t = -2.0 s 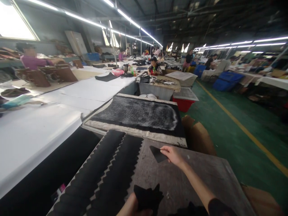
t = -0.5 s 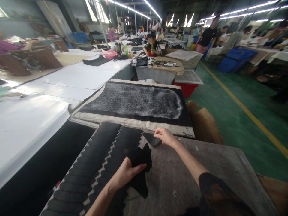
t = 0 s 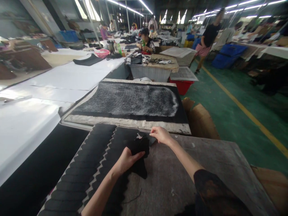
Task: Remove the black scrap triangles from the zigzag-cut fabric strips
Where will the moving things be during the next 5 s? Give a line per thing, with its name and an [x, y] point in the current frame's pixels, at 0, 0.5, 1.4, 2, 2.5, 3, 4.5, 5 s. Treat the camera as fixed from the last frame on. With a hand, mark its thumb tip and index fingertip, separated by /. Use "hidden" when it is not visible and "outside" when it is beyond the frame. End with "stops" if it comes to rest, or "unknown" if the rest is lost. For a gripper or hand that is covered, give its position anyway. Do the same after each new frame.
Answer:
stack of black fabric triangles: [139, 154] [140, 151] [140, 150] [138, 156] [141, 168] [147, 183] [143, 184] [149, 167]
left hand: [145, 152]/[145, 148] [145, 149]/[141, 134] [145, 148]/[141, 135] [146, 150]/[144, 146] [154, 168]/[151, 158] [150, 173]/[150, 166] [146, 173]/[146, 169] [152, 161]/[152, 153]
right hand: [150, 134]/[151, 135] [153, 135]/[154, 135] [160, 135]/[161, 137] [155, 138]/[157, 138] [145, 162]/[149, 153] [160, 160]/[158, 162] [154, 156]/[155, 161] [157, 137]/[159, 134]

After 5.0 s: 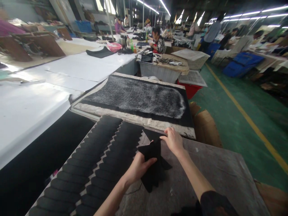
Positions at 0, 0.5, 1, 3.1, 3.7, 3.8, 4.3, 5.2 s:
stack of black fabric triangles: [152, 163] [153, 161] [152, 161] [148, 158] [145, 177] [144, 178] [143, 176] [147, 163]
black fabric triangle: hidden hidden hidden [165, 161] [153, 143] [151, 142] [151, 141] [153, 139]
left hand: [157, 158]/[156, 151] [156, 154]/[154, 141] [157, 154]/[153, 139] [155, 163]/[152, 153] [147, 170]/[142, 164] [147, 169]/[142, 165] [147, 170]/[143, 165] [151, 155]/[143, 138]
right hand: [162, 136]/[164, 134] [161, 134]/[163, 136] [162, 132]/[163, 135] [163, 158]/[164, 159] [158, 141]/[158, 140] [157, 139]/[157, 139] stops

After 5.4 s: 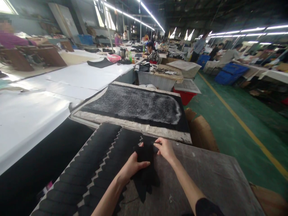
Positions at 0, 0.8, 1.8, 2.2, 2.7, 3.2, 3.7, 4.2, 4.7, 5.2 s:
stack of black fabric triangles: [145, 169] [146, 169] [141, 173] [131, 183] [130, 196] [136, 190] [139, 173] [141, 174] [139, 177] [141, 209]
black fabric triangle: hidden hidden [152, 173] [152, 163] [148, 152] [149, 152] [151, 149] stops
left hand: [150, 161]/[142, 143] [152, 161]/[143, 144] [147, 164]/[144, 161] [139, 172]/[135, 168] [138, 183]/[135, 177] [144, 180]/[142, 169] [148, 166]/[141, 147] [149, 166]/[140, 147] [148, 169]/[146, 160] [153, 198]/[152, 187]
right hand: [155, 143]/[155, 144] [161, 144]/[161, 144] [150, 175]/[156, 169] [156, 158]/[158, 160] [152, 149]/[153, 150] [152, 148]/[154, 149] [155, 149]/[158, 150] [160, 149]/[161, 151] [157, 154]/[159, 155] [142, 178]/[143, 173]

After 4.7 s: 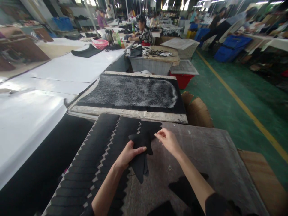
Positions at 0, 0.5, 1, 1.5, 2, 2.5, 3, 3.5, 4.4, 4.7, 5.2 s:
stack of black fabric triangles: [140, 154] [144, 176] [135, 170] [135, 173] [139, 161] [139, 162] [139, 163] [140, 155] stops
black fabric triangle: hidden hidden [157, 151] [152, 150] [147, 141] [146, 137] [147, 137] [149, 137] stops
left hand: [147, 147]/[145, 140] [153, 168]/[153, 160] [140, 159]/[141, 155] [143, 163]/[144, 157] [143, 152]/[143, 147] [143, 155]/[142, 151] [143, 154]/[143, 152] [144, 148]/[144, 138] [144, 146]/[143, 136] stops
right hand: [155, 134]/[158, 136] [143, 154]/[143, 150] [155, 143]/[160, 144] [157, 146]/[158, 140] [151, 140]/[152, 141] [150, 135]/[152, 136] [151, 135]/[152, 136] [150, 134]/[152, 136] [158, 135]/[161, 138] [159, 135]/[161, 138] [159, 135]/[162, 135]

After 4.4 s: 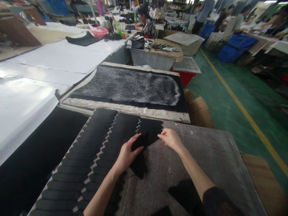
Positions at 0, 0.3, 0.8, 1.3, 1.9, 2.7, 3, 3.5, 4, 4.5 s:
stack of black fabric triangles: [140, 154] [139, 154] [139, 154] [139, 176] [133, 181] [129, 177] [135, 171] [137, 168] [137, 167] [137, 176]
black fabric triangle: hidden hidden hidden [148, 158] [148, 160] [148, 142] stops
left hand: [143, 146]/[142, 136] [143, 146]/[142, 135] [143, 146]/[142, 136] [145, 163]/[144, 156] [139, 165]/[138, 160] [134, 163]/[134, 158] [142, 160]/[140, 143] [143, 157]/[139, 138] [143, 156]/[139, 137] [144, 164]/[144, 157]
right hand: [159, 135]/[162, 138] [160, 135]/[162, 138] [160, 134]/[163, 135] [146, 148]/[152, 153] [152, 155]/[155, 156] [152, 139]/[154, 140] [152, 139]/[153, 139] [152, 139]/[154, 139] [158, 139]/[161, 143] [152, 150]/[153, 152]

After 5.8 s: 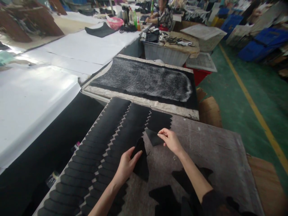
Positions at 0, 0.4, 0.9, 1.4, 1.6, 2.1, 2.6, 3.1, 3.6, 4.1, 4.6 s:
stack of black fabric triangles: [141, 159] [145, 160] [148, 149] [149, 148] [148, 148] [146, 144] [150, 163] [149, 178] [146, 164] [144, 160] [145, 160]
black fabric triangle: [154, 137] [155, 134] [156, 132] [161, 133] [161, 133] [158, 134] stops
black fabric triangle: hidden hidden hidden hidden hidden hidden hidden hidden [156, 160] [156, 155] [152, 141]
left hand: [142, 152]/[143, 152] [147, 152]/[146, 156] [151, 143]/[153, 140] [150, 142]/[152, 137] [150, 142]/[152, 136] [148, 138]/[149, 136] [153, 157]/[155, 154] [150, 167]/[161, 173] [151, 165]/[153, 164] [145, 159]/[143, 156] [146, 160]/[145, 156]
right hand: [158, 134]/[159, 136] [159, 131]/[159, 134] [158, 131]/[159, 133] [168, 134]/[169, 132] [168, 134]/[169, 133] [170, 134]/[172, 132] [160, 163]/[151, 154] [156, 179]/[153, 176] [155, 166]/[163, 168] [160, 155]/[161, 159] [155, 140]/[155, 141]

